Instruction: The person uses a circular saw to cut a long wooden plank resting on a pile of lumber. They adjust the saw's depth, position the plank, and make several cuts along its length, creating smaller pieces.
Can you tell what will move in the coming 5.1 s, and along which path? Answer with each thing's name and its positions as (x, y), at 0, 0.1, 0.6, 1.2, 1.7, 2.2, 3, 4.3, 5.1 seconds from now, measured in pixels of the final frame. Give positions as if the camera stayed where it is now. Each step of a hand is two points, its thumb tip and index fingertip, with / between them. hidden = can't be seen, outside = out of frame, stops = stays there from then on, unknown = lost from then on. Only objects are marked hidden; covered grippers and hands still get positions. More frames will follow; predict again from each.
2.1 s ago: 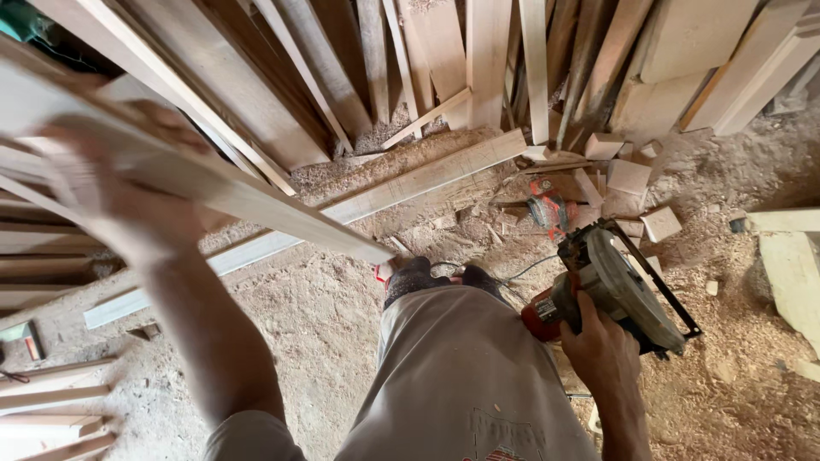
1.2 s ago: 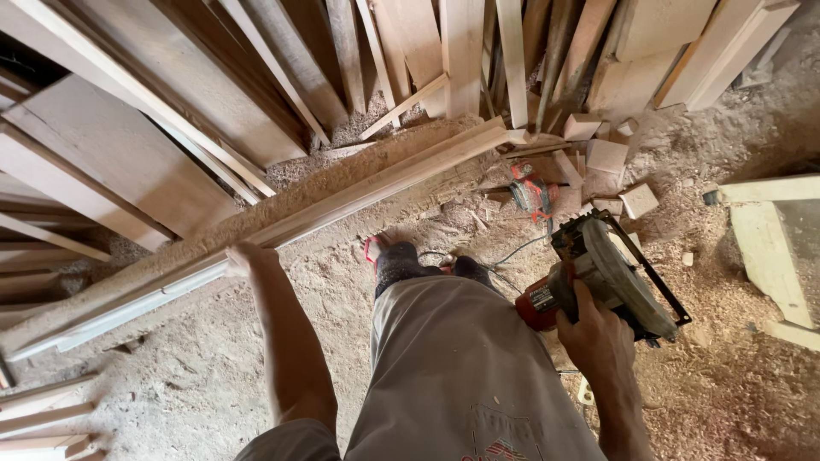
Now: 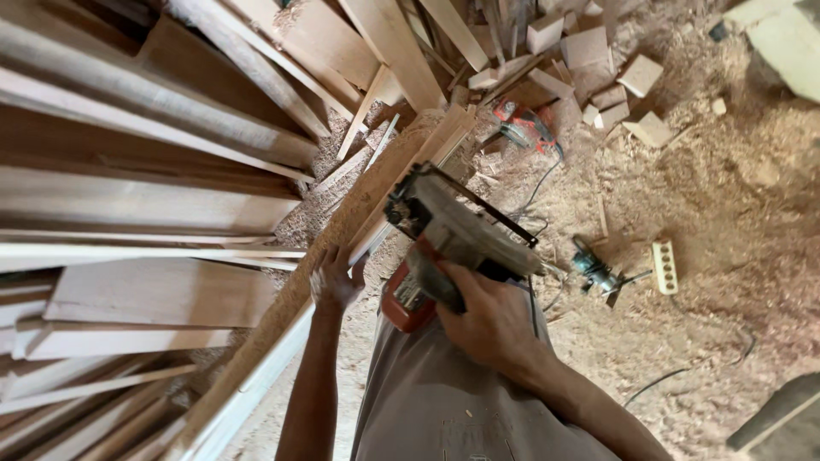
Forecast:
circular saw: (455, 239) (449, 242) (436, 236) (430, 232) (420, 230) (403, 213) (487, 245) (447, 233) (445, 231)
long wooden plank with pencil marks: (359, 237) (360, 238) (357, 248) (348, 243) (340, 247) (343, 250) (368, 243) (355, 241) (360, 244)
left hand: (364, 255)/(353, 250) (363, 254)/(351, 253) (360, 264)/(353, 259) (369, 264)/(362, 254) (374, 266)/(366, 254) (372, 268)/(365, 255) (373, 257)/(363, 251) (366, 257)/(358, 249) (389, 257)/(378, 233)
right hand: (443, 299)/(443, 264) (425, 301)/(427, 264) (399, 309)/(407, 262) (385, 295)/(395, 254) (375, 298)/(384, 255) (341, 279)/(358, 235) (459, 313)/(463, 267) (406, 302)/(416, 254) (402, 300)/(414, 250)

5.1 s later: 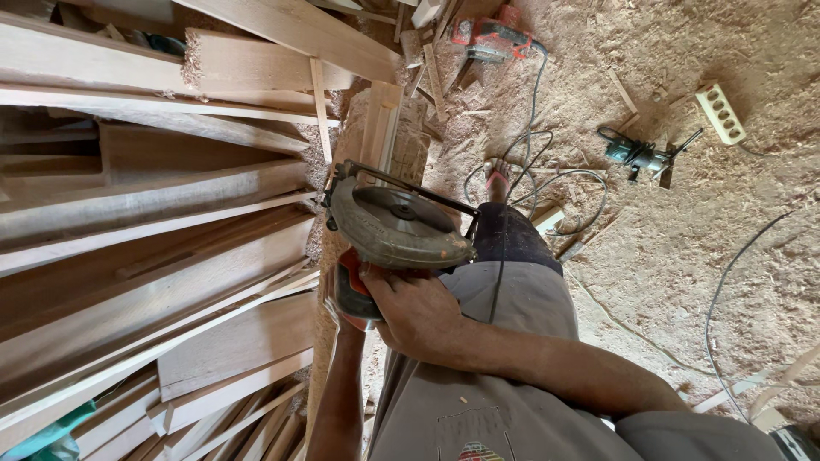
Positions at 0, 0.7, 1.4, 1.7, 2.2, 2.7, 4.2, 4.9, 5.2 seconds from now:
circular saw: (391, 234) (386, 232) (358, 222) (314, 226) (572, 158) (623, 119) (443, 197) (438, 196) (437, 193)
long wooden plank with pencil marks: (341, 266) (338, 268) (348, 271) (357, 274) (380, 248) (379, 263) (371, 245) stops
left hand: (373, 266)/(354, 247) (324, 276)/(350, 251) (370, 269)/(355, 254) (382, 261)/(363, 253) (383, 259)/(366, 254) (392, 255)/(379, 258) (390, 250)/(379, 242) (412, 249)/(395, 230) (416, 247)/(394, 224)
right hand: (377, 318)/(365, 269) (370, 315)/(360, 272) (338, 310)/(325, 267) (305, 312)/(290, 270) (565, 219)/(572, 179) (617, 199)/(603, 162) (429, 288)/(418, 234) (424, 284)/(413, 235) (424, 281)/(414, 231)

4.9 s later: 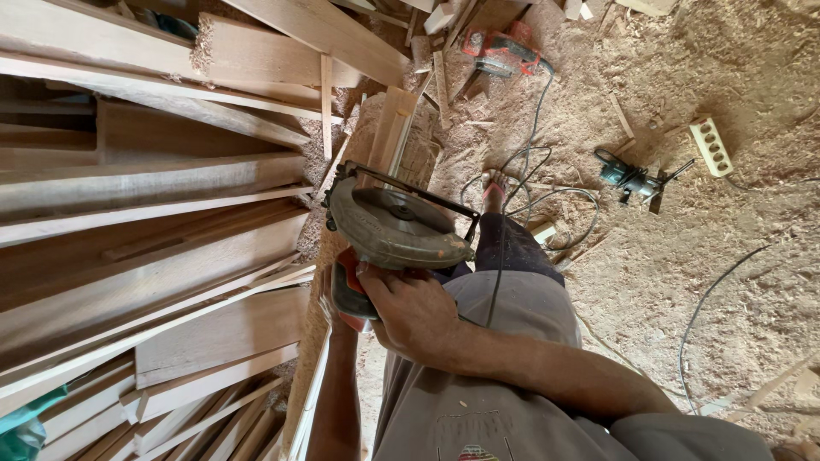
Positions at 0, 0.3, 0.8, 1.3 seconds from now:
circular saw: (391, 233) (390, 230) (391, 230) (360, 217)
left hand: (375, 274)/(360, 255) (377, 273)/(357, 250) (326, 279)/(348, 252) (317, 290)/(328, 260)
right hand: (373, 314)/(364, 269) (374, 312)/(366, 265) (372, 312)/(362, 262) (321, 303)/(324, 261)

